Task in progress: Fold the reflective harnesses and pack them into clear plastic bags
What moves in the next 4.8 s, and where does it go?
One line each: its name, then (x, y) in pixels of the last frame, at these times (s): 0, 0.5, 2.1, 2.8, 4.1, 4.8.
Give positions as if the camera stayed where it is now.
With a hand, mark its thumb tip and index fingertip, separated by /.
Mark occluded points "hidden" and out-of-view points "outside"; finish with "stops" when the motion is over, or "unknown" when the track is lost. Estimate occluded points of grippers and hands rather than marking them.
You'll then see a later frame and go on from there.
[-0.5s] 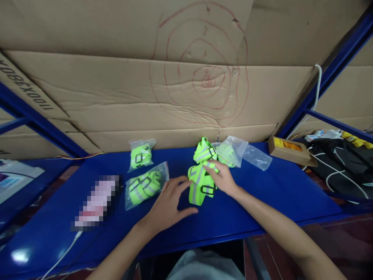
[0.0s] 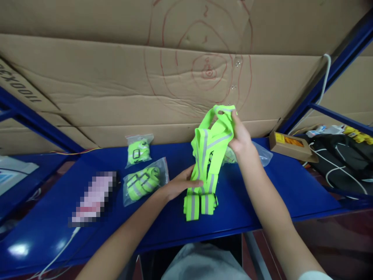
neon green reflective harness: (208, 159) (204, 187) (196, 175) (199, 187) (200, 195) (201, 182)
left hand: (206, 185)/(208, 170) (207, 198)/(218, 201) (184, 170)/(172, 182) (215, 195)/(221, 175) (200, 201)/(199, 183) (207, 193)/(211, 183)
right hand: (233, 106)/(214, 117) (222, 113)/(212, 122) (237, 179)/(232, 160) (225, 205)/(227, 170) (210, 220)/(203, 185) (217, 188)/(206, 164)

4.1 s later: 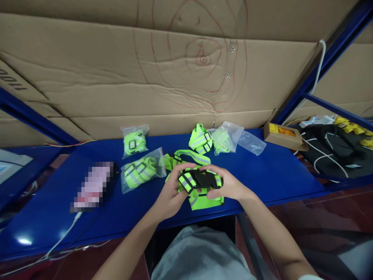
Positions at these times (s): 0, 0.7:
neon green reflective harness: (195, 179) (195, 168)
left hand: (194, 184)/(194, 168) (202, 177)/(205, 168)
right hand: (204, 199)/(198, 170) (211, 173)/(201, 150)

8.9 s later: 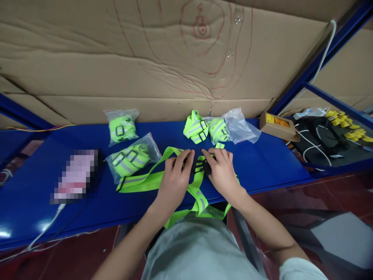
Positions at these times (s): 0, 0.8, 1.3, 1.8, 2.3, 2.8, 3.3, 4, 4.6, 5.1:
neon green reflective harness: (195, 185) (195, 157) (194, 164) (193, 160) (188, 148) (194, 145) (190, 144) (185, 134) (182, 129) (183, 123)
left hand: (182, 170)/(194, 153) (188, 131)/(170, 80) (187, 121)/(190, 123) (187, 116)/(188, 122) (195, 106)/(190, 91) (203, 117)/(207, 108) (190, 101)/(208, 106) (184, 98)/(200, 101) (185, 116)/(194, 106) (188, 105)/(205, 112)
right hand: (212, 164)/(200, 149) (203, 114)/(194, 96) (210, 121)/(196, 95) (199, 112)/(191, 109) (190, 91)/(178, 83) (193, 94)/(190, 80) (206, 95)/(195, 87) (190, 91)/(186, 76) (188, 113)/(183, 97) (202, 101)/(187, 95)

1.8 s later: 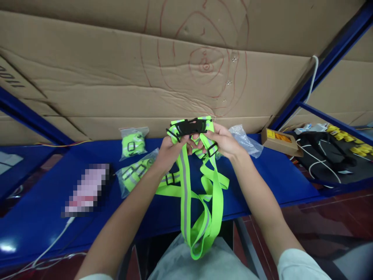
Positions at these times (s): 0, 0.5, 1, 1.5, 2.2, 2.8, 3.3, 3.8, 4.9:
neon green reflective harness: (197, 175) (193, 164) (198, 161) (195, 161) (190, 151) (187, 147) (189, 141) (188, 137) (196, 134)
left hand: (192, 135)/(193, 140) (199, 127)/(195, 114) (206, 137)/(209, 128) (195, 125)/(210, 127) (190, 122)/(204, 123) (191, 136)/(199, 127) (194, 128)/(208, 131) (201, 134)/(205, 131) (206, 140)/(208, 134)
right hand: (203, 132)/(196, 129) (195, 117)/(185, 109) (197, 119)/(195, 106) (209, 119)/(199, 113) (196, 117)/(192, 104) (193, 134)/(189, 120) (205, 123)/(193, 118) (198, 131)/(194, 117) (202, 126)/(191, 113)

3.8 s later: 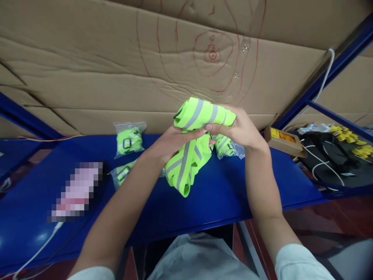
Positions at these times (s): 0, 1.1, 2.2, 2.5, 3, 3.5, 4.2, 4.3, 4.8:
neon green reflective harness: (194, 136) (203, 132) (184, 107) (185, 110) (183, 151) (211, 198) (208, 195) (209, 196) (201, 183)
clear plastic zip bag: (248, 134) (248, 134) (248, 134) (245, 137) (242, 139) (213, 151) (215, 154) (213, 162) (201, 148)
left hand: (209, 132)/(212, 129) (214, 140)/(215, 132) (190, 111)/(196, 101) (195, 111)/(190, 94) (186, 153)/(185, 143) (218, 208)/(218, 190) (212, 198)/(210, 179) (213, 202)/(213, 183) (209, 182)/(200, 174)
right hand: (207, 129)/(201, 113) (210, 124)/(198, 108) (200, 120)/(184, 111) (217, 107)/(206, 99) (249, 154)/(246, 153) (210, 163)/(206, 162) (215, 173)/(203, 173) (213, 173)/(204, 173) (219, 176)/(207, 172)

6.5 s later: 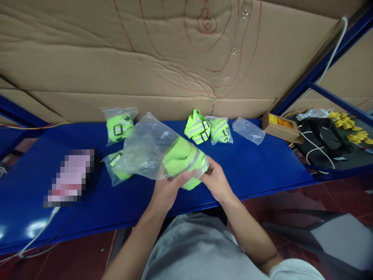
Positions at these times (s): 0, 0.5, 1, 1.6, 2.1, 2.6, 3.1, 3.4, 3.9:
neon green reflective harness: (185, 162) (160, 158) (194, 186) (185, 173) (177, 167) (177, 169) (181, 169) (184, 171) (185, 172)
clear plastic zip bag: (159, 149) (166, 159) (193, 177) (186, 166) (177, 161) (178, 164) (181, 164) (184, 165) (186, 166)
left hand: (187, 168)/(178, 150) (185, 162)/(186, 156) (191, 198)/(181, 171) (180, 146)/(189, 149) (165, 139)/(176, 141) (161, 139)/(172, 136) (165, 142)/(176, 137) (168, 143)/(180, 138) (183, 152)/(185, 154)
right hand: (191, 174)/(197, 160) (183, 180)/(178, 160) (190, 175)/(179, 178) (208, 158)/(207, 155) (202, 146)/(204, 149) (196, 145)/(201, 148) (194, 146)/(197, 149) (193, 149)/(196, 150) (191, 153)/(192, 151)

